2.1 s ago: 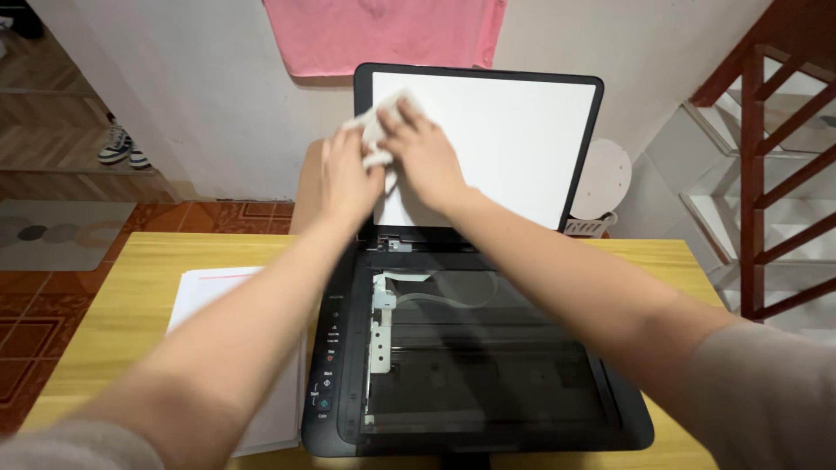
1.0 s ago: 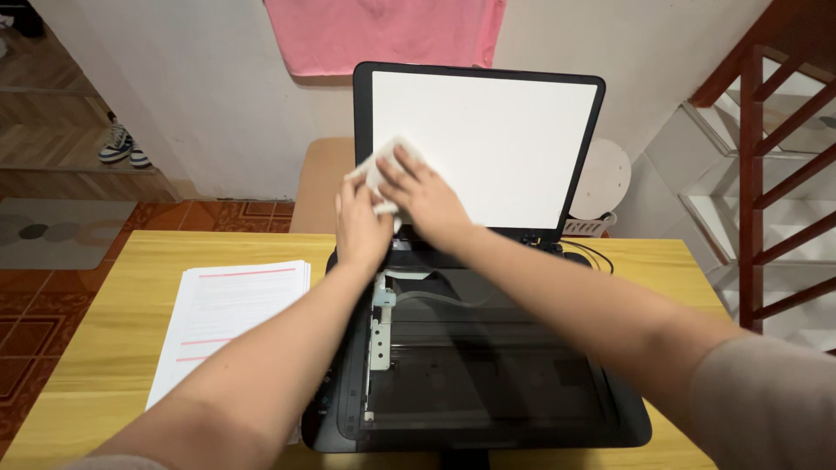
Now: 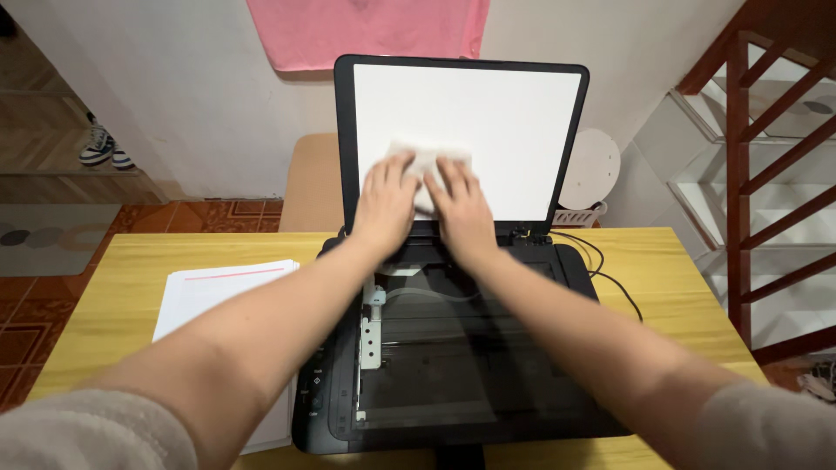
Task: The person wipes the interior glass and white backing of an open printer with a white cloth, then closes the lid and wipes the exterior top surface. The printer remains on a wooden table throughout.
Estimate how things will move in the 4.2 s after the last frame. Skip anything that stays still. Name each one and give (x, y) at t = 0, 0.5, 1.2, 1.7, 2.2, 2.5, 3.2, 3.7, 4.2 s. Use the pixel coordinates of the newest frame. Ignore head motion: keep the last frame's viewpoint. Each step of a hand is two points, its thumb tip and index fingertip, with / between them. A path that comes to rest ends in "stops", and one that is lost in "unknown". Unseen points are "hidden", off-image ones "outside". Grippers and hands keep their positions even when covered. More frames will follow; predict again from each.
white cloth: (427, 170) (449, 114) (447, 154) (449, 138) (461, 112) (461, 131) (484, 102) (483, 202) (522, 118)
left hand: (405, 200)/(414, 181) (422, 145)/(431, 130) (421, 178)/(428, 165) (424, 169)/(435, 148) (440, 143)/(449, 124) (444, 161)/(450, 144) (463, 139)/(470, 126) (451, 233)/(468, 218) (495, 165)/(509, 138)
right hand: (444, 208)/(426, 173) (463, 158)/(446, 106) (461, 195)/(443, 148) (461, 180)/(447, 134) (465, 154)/(461, 104) (469, 173)/(461, 124) (494, 144)/(484, 95) (503, 234)/(483, 197) (536, 145)/(524, 103)

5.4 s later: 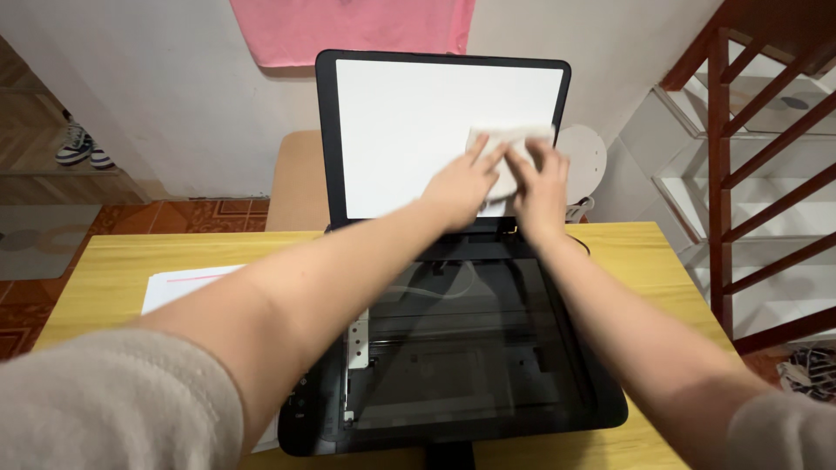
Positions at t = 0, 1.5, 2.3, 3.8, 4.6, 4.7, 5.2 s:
white cloth: (508, 159) (437, 200) (380, 138) (370, 209) (367, 117) (368, 145) (368, 201)
left hand: (476, 197)/(486, 179) (409, 217)/(421, 204) (362, 174)/(365, 152) (353, 232)/(351, 218) (353, 146)/(350, 130) (354, 174)/(352, 158) (354, 218)/(354, 202)
right hand: (524, 185)/(507, 150) (452, 225)/(432, 197) (399, 171)/(377, 142) (391, 229)/(364, 208) (393, 148)/(372, 121) (392, 172)/(372, 150) (389, 218)/(367, 200)

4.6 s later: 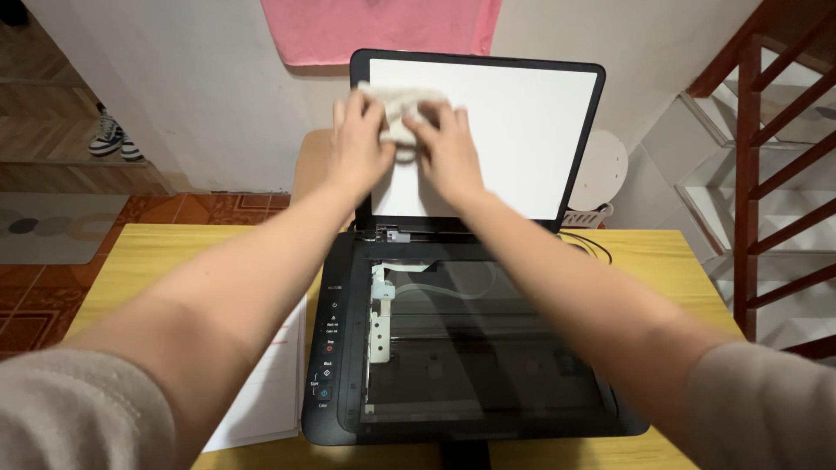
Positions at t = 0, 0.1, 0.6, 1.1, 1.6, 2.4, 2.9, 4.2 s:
white cloth: (400, 115) (399, 143) (396, 198) (389, 89) (387, 200) (406, 183) (420, 104) (491, 91)
left hand: (384, 143)/(382, 127) (383, 171)/(382, 155) (381, 215)/(382, 199) (376, 121)/(370, 105) (372, 220)/(368, 209) (389, 202)/(390, 191) (403, 127)/(401, 111) (463, 111)/(473, 101)
right hand: (424, 146)/(404, 119) (421, 170)/(403, 148) (416, 216)/(395, 197) (416, 125)/(393, 92) (409, 222)/(384, 199) (428, 208)/(406, 183) (444, 138)/(422, 105) (502, 126)/(494, 88)

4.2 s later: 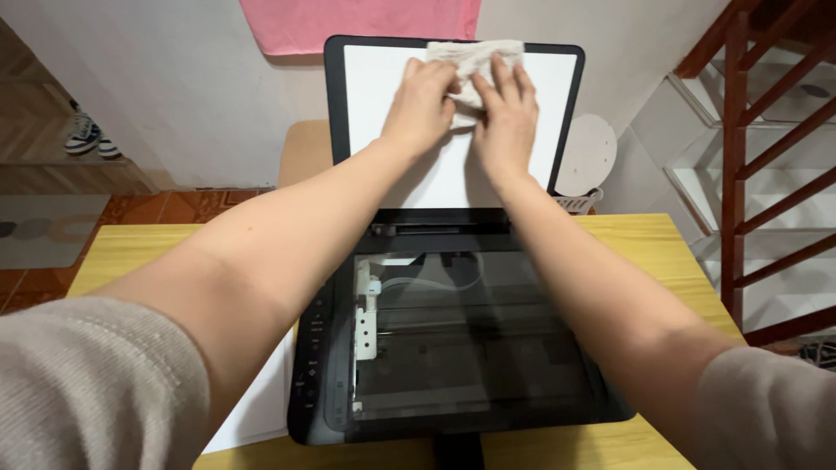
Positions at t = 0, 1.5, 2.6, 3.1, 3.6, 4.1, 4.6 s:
white cloth: (472, 78) (513, 111) (455, 79) (429, 200) (433, 82) (415, 201) (417, 70)
left hand: (445, 100)/(453, 88) (476, 126)/(488, 124) (424, 102)/(432, 89) (404, 209)/(409, 205) (401, 100)/(408, 91) (394, 215)/(398, 208) (388, 87)/(393, 79)
right hand: (485, 114)/(475, 75) (526, 138)/(517, 112) (476, 114)/(461, 81) (452, 218)/(435, 201) (455, 119)/(439, 84) (442, 222)/(422, 205) (445, 110)/(426, 75)

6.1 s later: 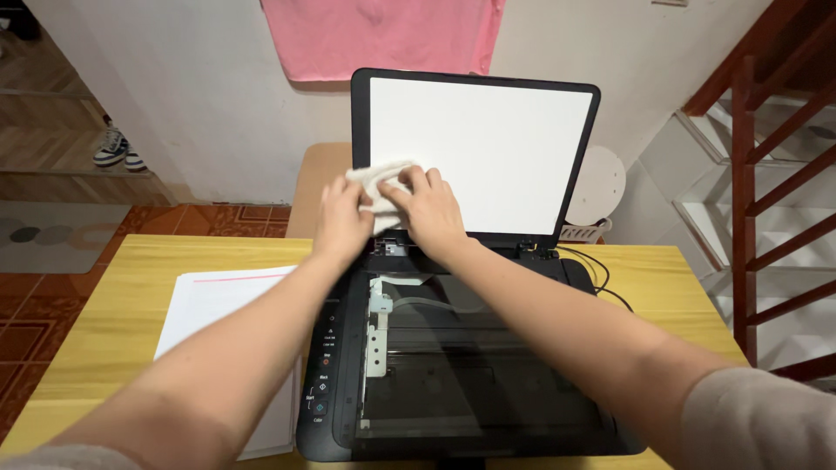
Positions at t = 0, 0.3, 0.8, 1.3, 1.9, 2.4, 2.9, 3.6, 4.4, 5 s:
white cloth: (383, 192) (379, 114) (372, 220) (420, 251) (513, 259) (417, 254) (468, 251) (424, 253) (379, 346) (368, 307)
left hand: (364, 213)/(365, 205) (371, 150)/(368, 140) (367, 242)/(363, 238) (405, 253)/(408, 250) (491, 263)/(497, 259) (392, 257)/(400, 251) (447, 249)/(452, 245) (403, 257)/(411, 250) (345, 369)/(356, 357) (349, 332)/(353, 309)
right hand: (403, 207)/(380, 185) (392, 123)/(375, 110) (385, 230)/(368, 218) (440, 264)/(421, 248) (531, 278)/(515, 253) (438, 269)/(418, 245) (487, 262)/(469, 242) (442, 272)/(426, 244) (410, 378)/(381, 334) (390, 320)/(369, 295)

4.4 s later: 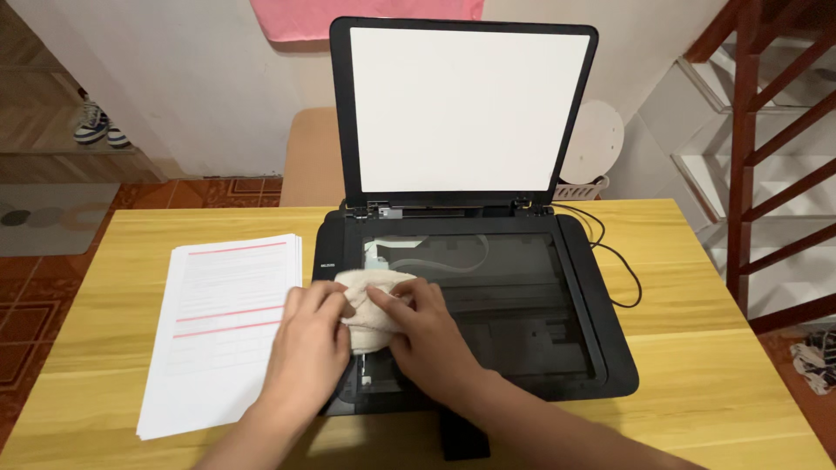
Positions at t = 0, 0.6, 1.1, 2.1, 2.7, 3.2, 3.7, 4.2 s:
white cloth: (370, 307) (360, 271) (355, 276) (365, 241) (481, 241) (464, 234) (483, 264) (468, 344)
left hand: (337, 330)/(347, 317) (342, 296)/(345, 273) (337, 294)/(340, 279) (349, 263)/(356, 232) (462, 255)/(470, 238) (443, 250)/(450, 237) (475, 287)/(471, 269) (452, 381)/(453, 351)
right hand: (402, 336)/(371, 295) (382, 284)/(361, 259) (384, 289)/(358, 265) (383, 264)/(368, 234) (506, 259)/(482, 229) (485, 252)/(465, 227) (513, 293)/(487, 260) (498, 376)/(469, 334)

